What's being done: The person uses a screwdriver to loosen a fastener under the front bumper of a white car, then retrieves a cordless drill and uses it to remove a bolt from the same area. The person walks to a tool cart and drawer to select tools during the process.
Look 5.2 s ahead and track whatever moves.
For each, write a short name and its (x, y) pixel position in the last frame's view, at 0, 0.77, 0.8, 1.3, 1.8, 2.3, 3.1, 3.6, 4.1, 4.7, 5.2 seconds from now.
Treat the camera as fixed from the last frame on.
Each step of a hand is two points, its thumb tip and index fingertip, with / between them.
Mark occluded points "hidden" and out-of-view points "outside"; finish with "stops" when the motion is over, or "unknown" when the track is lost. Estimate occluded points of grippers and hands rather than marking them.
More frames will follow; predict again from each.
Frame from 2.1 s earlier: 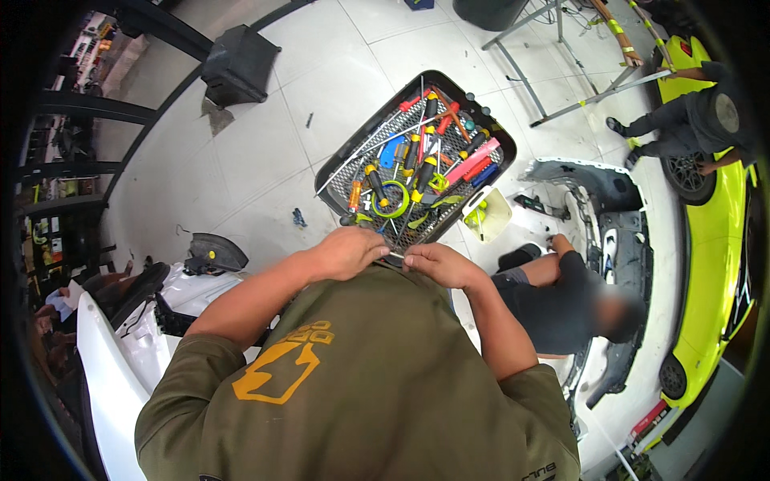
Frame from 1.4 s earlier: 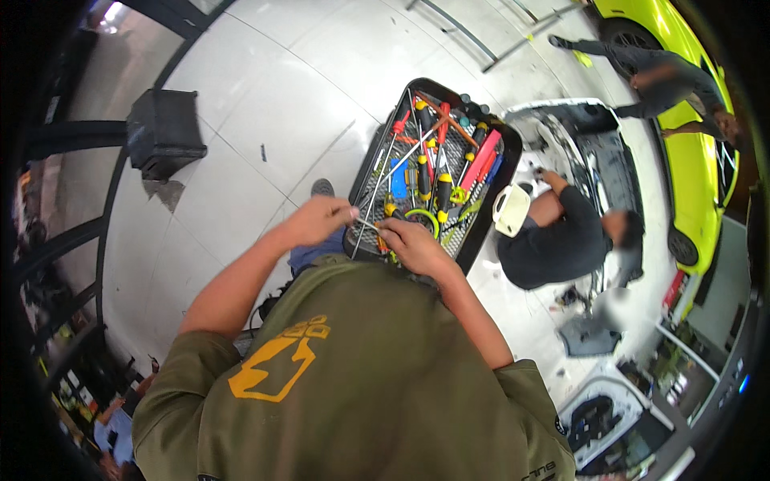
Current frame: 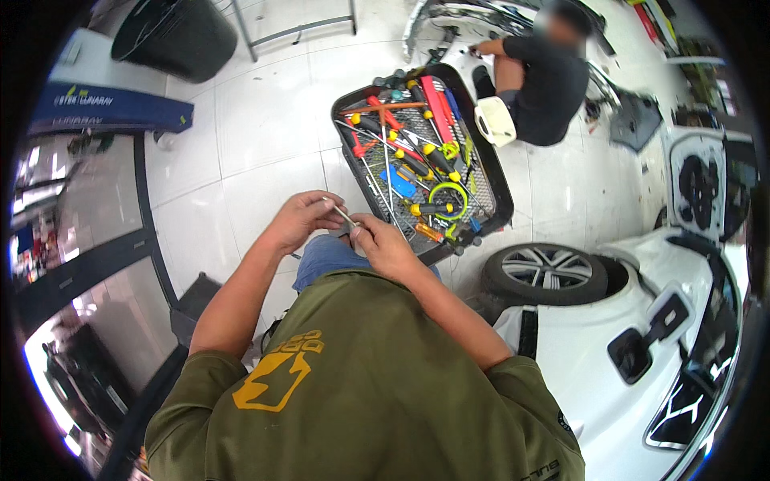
long steel screwdriver bit: (345, 216) (459, 321) (451, 327) (354, 353) (253, 401) (222, 414) (232, 449) outside outside outside outside
left hand: (331, 201)/(341, 204) (381, 195)/(385, 184) (379, 194)/(386, 183) (382, 186)/(378, 177) (352, 357)/(363, 355) (290, 414)/(298, 413) (289, 456)/(294, 453) (311, 465)/(314, 460) outside/(333, 478) outside outside
right hand: (363, 229)/(359, 220) (457, 318)/(456, 314) (449, 324)/(448, 320) (368, 358)/(372, 348) (259, 408)/(262, 405) (220, 415)/(227, 416) (231, 450)/(234, 447) outside outside outside outside

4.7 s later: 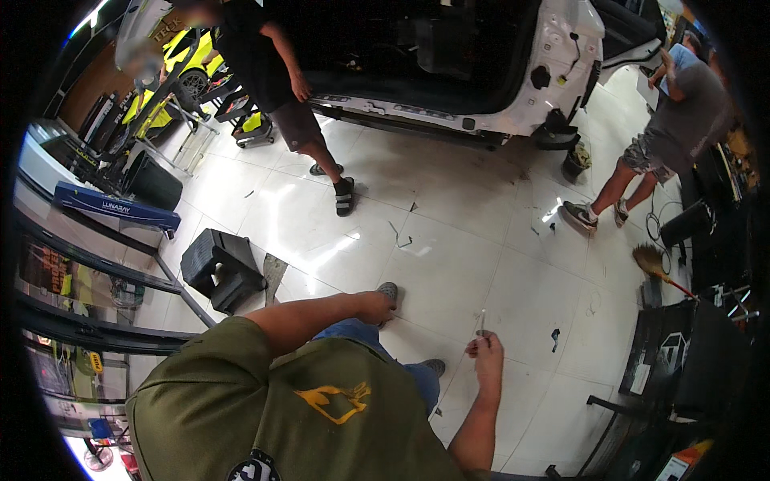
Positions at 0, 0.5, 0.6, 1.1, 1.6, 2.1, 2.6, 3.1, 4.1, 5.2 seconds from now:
long steel screwdriver bit: (480, 334) (419, 284) (432, 303) (540, 330) (626, 282) (673, 241) (676, 199) (691, 165) (693, 121) (704, 125)
left hand: (392, 318)/(389, 311) (418, 269)/(411, 276) (435, 275)/(429, 283) (552, 314)/(542, 315) (637, 263)/(625, 268) (679, 221)/(673, 231) (678, 186)/(674, 193) (694, 163)/(692, 168) (694, 117)/(692, 119) (706, 125)/(705, 128)
right hand: (480, 339)/(476, 336) (419, 293)/(411, 295) (433, 303)/(423, 307) (533, 336)/(525, 335) (622, 286)/(614, 290) (674, 241)/(669, 248) (677, 204)/(672, 210) (691, 172)/(687, 172) (703, 143)/(701, 145) (709, 164)/(707, 169)

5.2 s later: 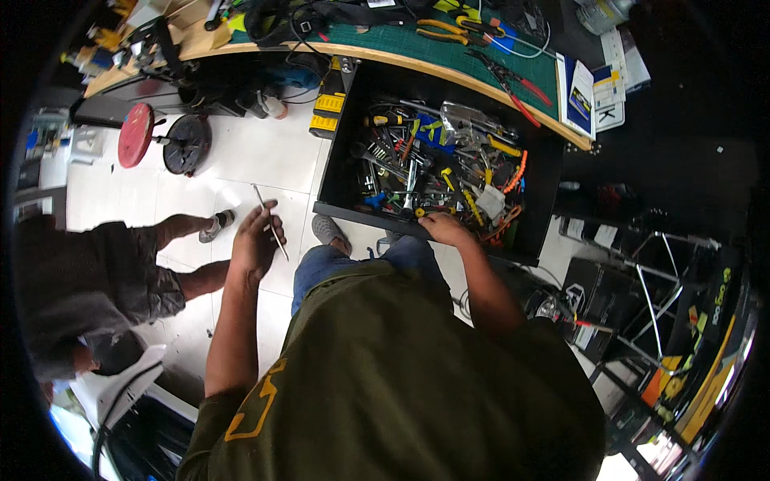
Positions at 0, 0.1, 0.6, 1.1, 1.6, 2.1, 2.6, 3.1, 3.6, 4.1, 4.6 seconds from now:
long steel screwdriver bit: (271, 222) (269, 193) (310, 167) (302, 165) (301, 166) (302, 165) (281, 175) (289, 170) (293, 170) (288, 171) (278, 170)
black and yellow screwdriver: (431, 213) (431, 213) (431, 213) (431, 213) (421, 220) (503, 171) (481, 169) (473, 173) hidden hidden hidden
clear plastic package: (463, 123) (463, 123) (463, 123) (463, 123) (463, 123) (463, 123) (463, 123) (456, 121) (447, 129) (434, 166) (441, 118)
blue case with yellow-green tape: (431, 131) (431, 131) (431, 131) (431, 131) (431, 131) (431, 131) (431, 131) (431, 131) (426, 149) (418, 161) (418, 161)
left hand: (267, 212)/(275, 204) (269, 182)/(279, 176) (311, 171)/(310, 170) (307, 167)/(304, 170) (305, 166)/(301, 170) (303, 166)/(301, 170) (284, 175)/(282, 181) (291, 172)/(290, 179) (292, 172)/(293, 180) (289, 174)/(290, 181) (280, 173)/(282, 180)
right hand: (420, 217)/(426, 221) (422, 221)/(429, 226) (463, 216)/(462, 214) (440, 218)/(433, 208) (428, 215)/(426, 210) (496, 173)/(498, 173) (483, 178)/(490, 170) (456, 121)/(468, 119) (435, 132)/(452, 130) (414, 196)/(432, 181) (447, 141)/(452, 122)

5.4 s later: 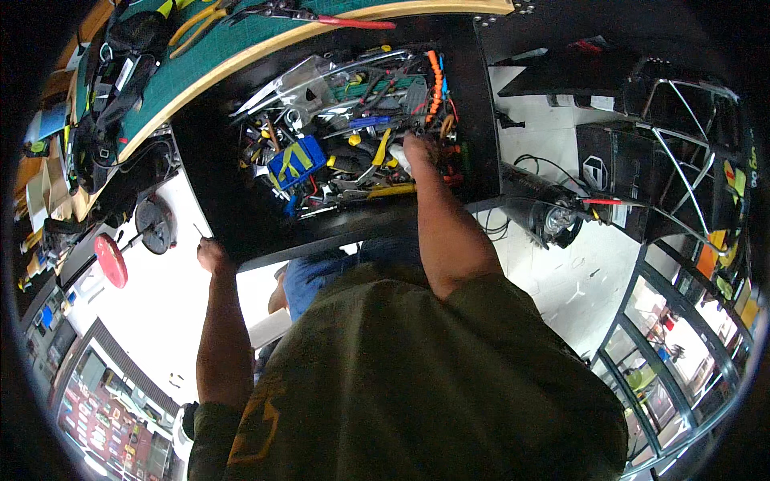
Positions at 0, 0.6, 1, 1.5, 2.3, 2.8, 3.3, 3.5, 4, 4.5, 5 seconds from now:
long steel screwdriver bit: (202, 237) (201, 231) (207, 250) (222, 270) (249, 301) (262, 308) (269, 320) (273, 320) stops
white work glove: (401, 155) (307, 112) (336, 110) stops
left hand: (204, 236)/(214, 239) (206, 229)/(206, 233) (211, 253)/(214, 257) (209, 257)/(212, 260) (253, 306)/(256, 305) (267, 313)/(270, 312) (275, 324)/(277, 322) (277, 325)/(280, 323) stops
right hand: (405, 129)/(419, 134) (307, 98)/(309, 108) (402, 134)/(407, 134) (385, 128)/(390, 125) (441, 140)/(446, 141) (438, 175)/(438, 175) (435, 186)/(438, 183) (435, 184)/(436, 182) (435, 181)/(435, 180) stops

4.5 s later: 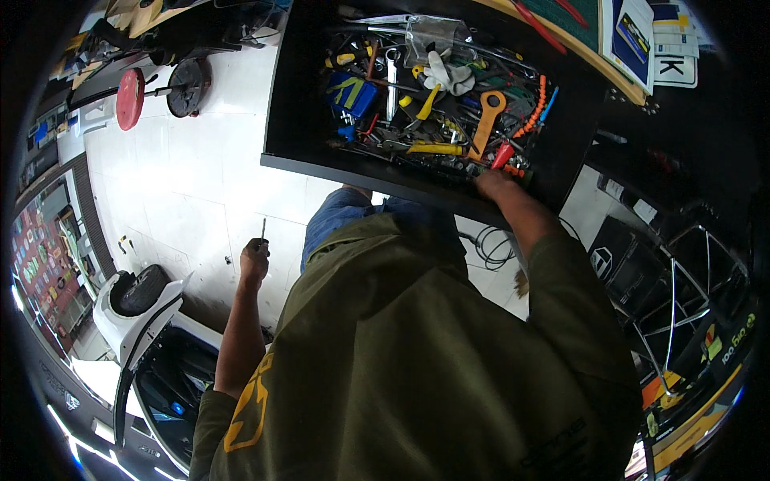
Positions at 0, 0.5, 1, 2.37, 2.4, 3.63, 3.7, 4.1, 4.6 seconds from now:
long steel screwdriver bit: (262, 236) (266, 233) (267, 226) (163, 184) (160, 186) (85, 100) (81, 102) hidden (49, 165)
black tool drawer: (431, 106) (431, 106) (423, 89) (202, 74) (202, 74) hidden hidden hidden hidden
left hand: (265, 244)/(267, 244) (268, 239)/(269, 241) (269, 234)/(270, 234) (164, 177)/(168, 175) (160, 179)/(164, 178) (89, 97)/(90, 98) (84, 97)/(86, 97) unknown
right hand: (483, 183)/(484, 183) (484, 185)/(485, 184) (486, 182)/(487, 180) (145, 28)/(154, 19) (133, 31)/(141, 23) unknown

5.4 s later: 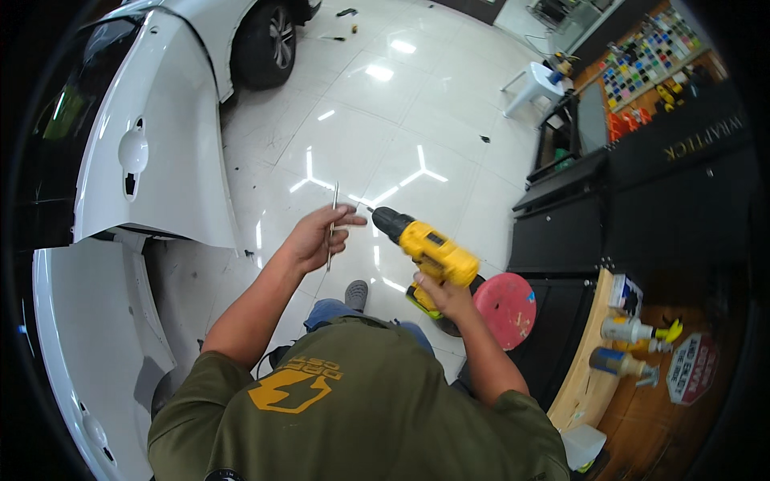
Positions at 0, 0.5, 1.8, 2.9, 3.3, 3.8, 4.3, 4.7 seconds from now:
long steel screwdriver bit: (332, 226) (366, 105) outside outside outside outside outside outside
yellow cordless drill: (433, 265) (448, 85) outside outside outside outside outside outside
short driver bit: (367, 208) (382, 99) outside outside outside outside outside outside
left hand: (348, 210)/(358, 213) (382, 101)/(386, 102) outside outside outside outside outside outside
right hand: (417, 277)/(422, 260) (447, 134)/(424, 134) outside outside outside outside outside outside

